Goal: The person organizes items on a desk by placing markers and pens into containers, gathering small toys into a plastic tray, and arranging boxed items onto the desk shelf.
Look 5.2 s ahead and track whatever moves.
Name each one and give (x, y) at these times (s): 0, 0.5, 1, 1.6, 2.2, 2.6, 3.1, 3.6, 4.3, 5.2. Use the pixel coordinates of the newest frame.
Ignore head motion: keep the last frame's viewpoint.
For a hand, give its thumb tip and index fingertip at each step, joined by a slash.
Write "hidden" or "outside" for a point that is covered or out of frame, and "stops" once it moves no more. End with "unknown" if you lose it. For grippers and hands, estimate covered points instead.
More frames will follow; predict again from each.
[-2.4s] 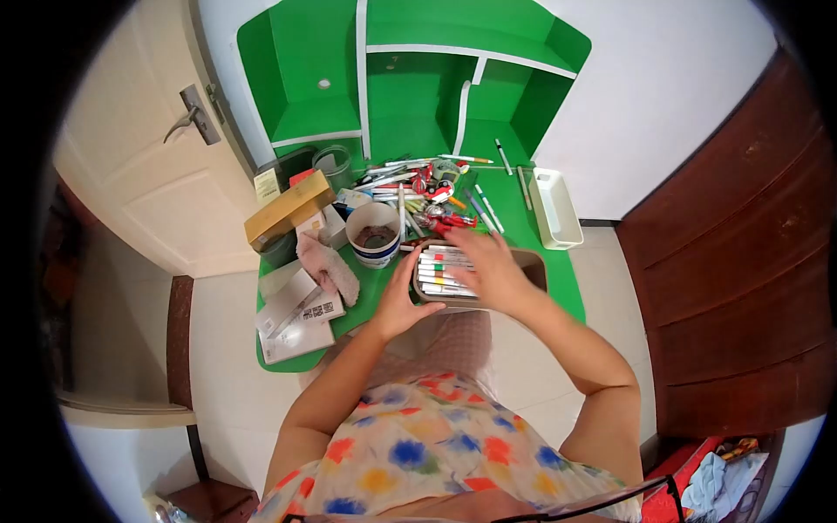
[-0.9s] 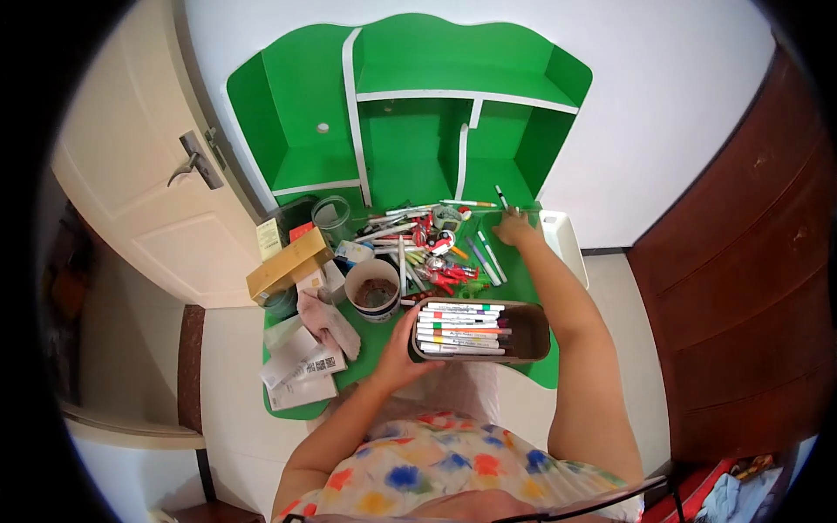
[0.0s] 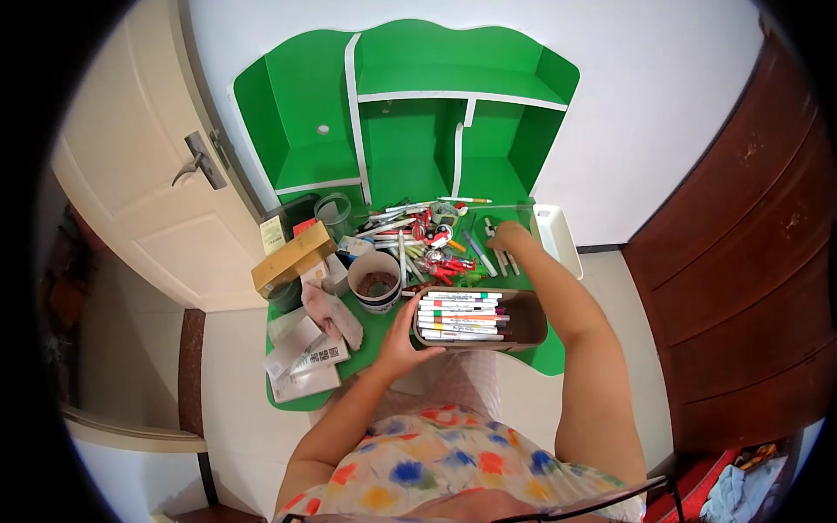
brown plastic marker box: (480, 320) (480, 320) (472, 321) (476, 324) (476, 323) (476, 322) (491, 323) (491, 342) (524, 314) (510, 174)
bunch of white markers: (496, 243) (500, 232) (506, 286) (445, 301) (450, 310) (459, 308) hidden hidden hidden hidden
right hand: (485, 248)/(500, 242) (493, 235)/(502, 226) (488, 284)/(495, 279) (462, 309)/(454, 287) (431, 334)/(439, 290) (435, 337)/(443, 290) (540, 310)/(545, 290) (539, 339)/(530, 332) (586, 333)/(575, 336) (530, 181)/(521, 192)

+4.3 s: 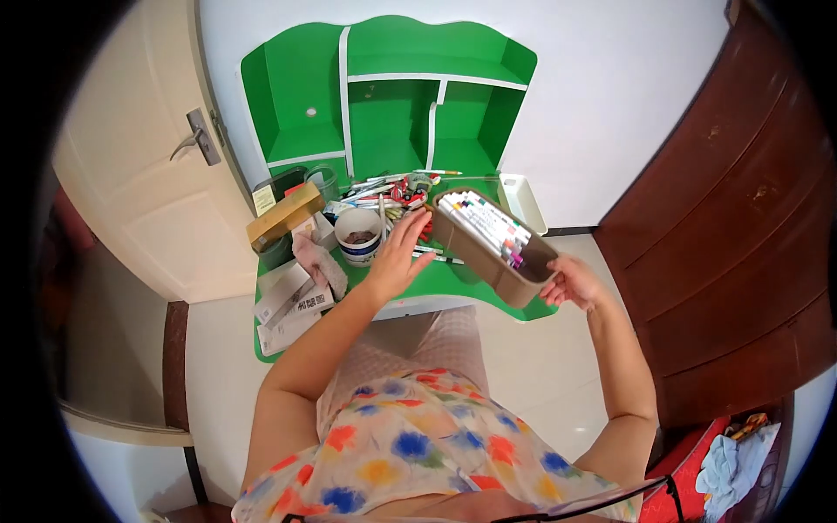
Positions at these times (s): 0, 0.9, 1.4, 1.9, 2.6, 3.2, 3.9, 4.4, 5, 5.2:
brown plastic marker box: (492, 245) (477, 151) stops
white and blue cup: (358, 235) (358, 235) (358, 235) (358, 235) (360, 236) (365, 236) (378, 268) (375, 274) stops
pair of white markers with blue and green bands: (439, 256) (439, 256) (439, 256) (439, 256) (419, 254) (425, 260) (436, 202) (406, 243) (381, 255) (381, 255)
left hand: (434, 255)/(428, 215) (427, 262)/(433, 235) (427, 264)/(434, 249) (426, 265)/(429, 263) (382, 248)/(373, 226) (381, 250)/(369, 207) (395, 285)/(376, 238) (391, 291)/(350, 244) stops
right hand: (551, 264)/(541, 271) (496, 153)/(488, 163) (495, 151)/(488, 160) (492, 153)/(494, 157) (423, 265)/(413, 243) (421, 261)/(418, 251) (418, 196)/(412, 211) (387, 241)/(382, 239) (448, 208)/(455, 197) (451, 211)/(452, 200)

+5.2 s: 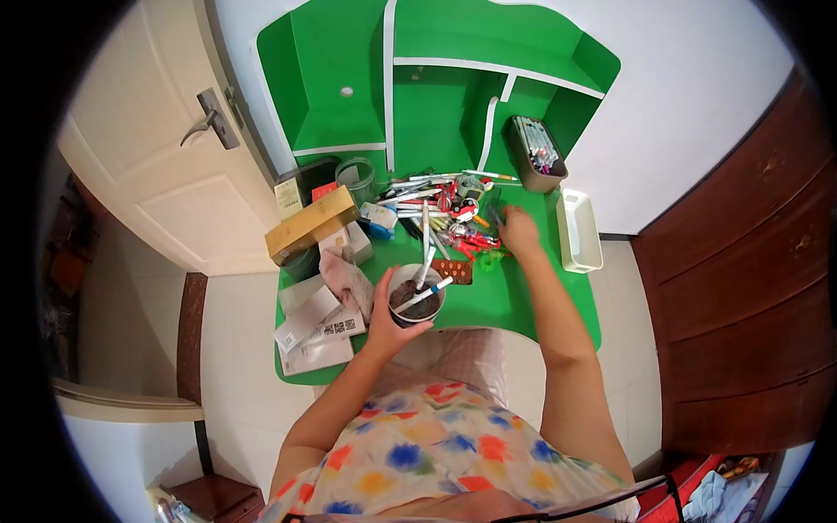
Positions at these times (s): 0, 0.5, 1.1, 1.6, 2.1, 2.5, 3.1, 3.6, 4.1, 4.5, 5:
bunch of white and lilac pens: (501, 222) (542, 209) (431, 214) (421, 224) (422, 202) (508, 191) (514, 233) (462, 275) (434, 275) (423, 278) (405, 296)
right hand: (502, 225)/(505, 212) (524, 200)/(526, 200) (420, 223)/(422, 203) (418, 231)/(414, 225) (427, 211)/(424, 196) (496, 181)/(500, 182) (521, 207)/(517, 207) (451, 256)/(456, 253) (430, 260)/(438, 248) (408, 274)/(410, 259) (406, 278)/(401, 252)

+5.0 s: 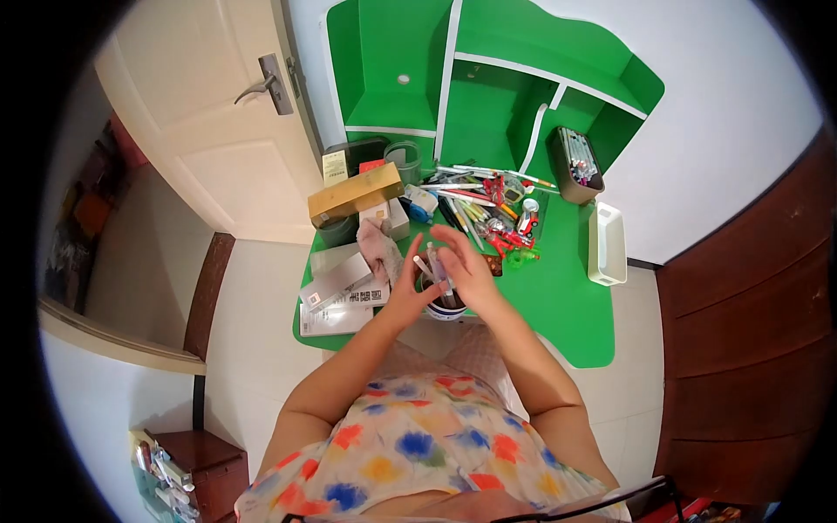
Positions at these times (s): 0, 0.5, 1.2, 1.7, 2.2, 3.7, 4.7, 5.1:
bunch of white and lilac pens: (437, 272) (437, 271) (430, 272) (429, 271) (429, 271) (423, 268) (421, 264) (423, 261)
bunch of black and gray pens: (451, 214) (451, 214) (446, 211) (446, 212) (451, 224) (461, 247) (445, 266) (438, 263)
left hand: (447, 287)/(422, 238) (442, 269)/(445, 255) (436, 270)/(436, 257) (436, 271)/(435, 256) (436, 269)/(434, 256) (438, 269)/(435, 255) (441, 266)/(433, 239) (447, 267)/(438, 238)
right hand: (441, 254)/(440, 230) (458, 272)/(454, 258) (443, 224)/(450, 205) (442, 217)/(456, 207) (440, 222)/(454, 222) (451, 270)/(451, 262) (453, 263)/(451, 238) (451, 257)/(447, 252)

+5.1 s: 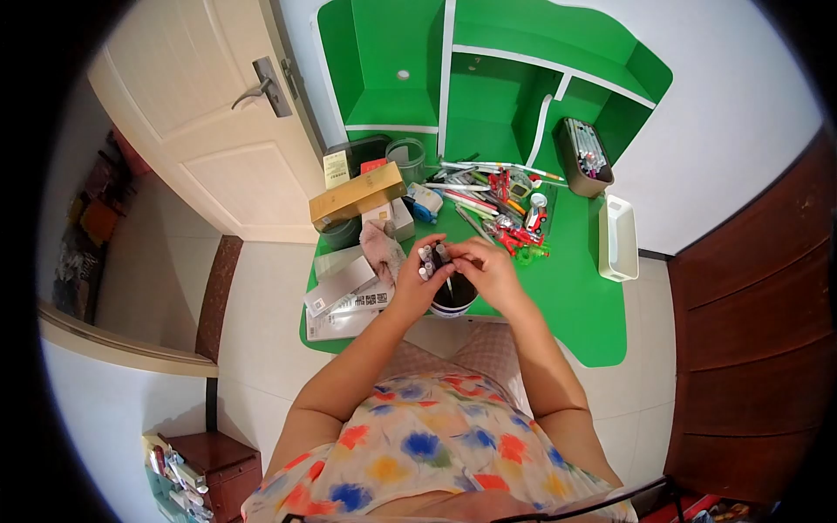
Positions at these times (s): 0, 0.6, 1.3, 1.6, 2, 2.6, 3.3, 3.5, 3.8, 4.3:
bunch of red and white pens: hidden (483, 205) (481, 197) (500, 191) (488, 214) (460, 249) (456, 261) stops
right hand: (456, 258)/(452, 252) (472, 206)/(467, 194) (475, 200)/(475, 197) (495, 210)/(495, 200) (482, 237)/(482, 229) (456, 272)/(460, 259) (459, 266)/(467, 255) (460, 266)/(463, 252) (485, 237)/(487, 230) (467, 227)/(481, 204)

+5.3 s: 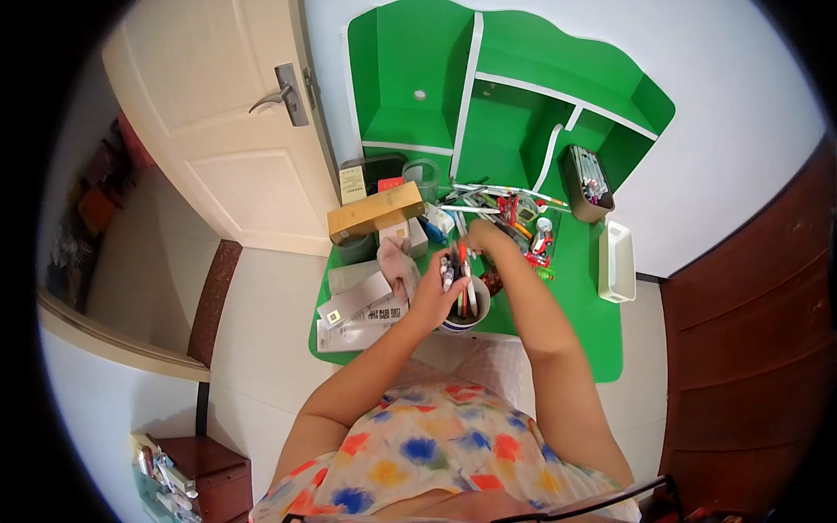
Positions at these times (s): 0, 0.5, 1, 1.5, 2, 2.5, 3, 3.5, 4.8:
bunch of red and white pens: (467, 278) (467, 281) (467, 281) (463, 275) (463, 273) (461, 272) (466, 269) (459, 267) (458, 264)
bunch of white pens with yellow grips: (472, 234) (493, 261) (517, 221) (498, 261) (489, 270) (474, 289) (470, 290) (465, 285) (463, 286)
left hand: (465, 281)/(451, 255) (465, 281)/(451, 254) (464, 280)/(449, 253) (465, 278)/(449, 251) (472, 283)/(454, 252) (476, 293)/(454, 251) (470, 301)/(454, 249) (470, 290)/(452, 245) (466, 288)/(453, 257)
right hand: (458, 247)/(475, 251) (476, 255)/(490, 253) (507, 229)/(508, 229) (477, 280)/(483, 270) (473, 296)/(479, 274) (475, 300)/(477, 281) (477, 298)/(487, 288) (474, 290)/(476, 280) (498, 207)/(492, 192)

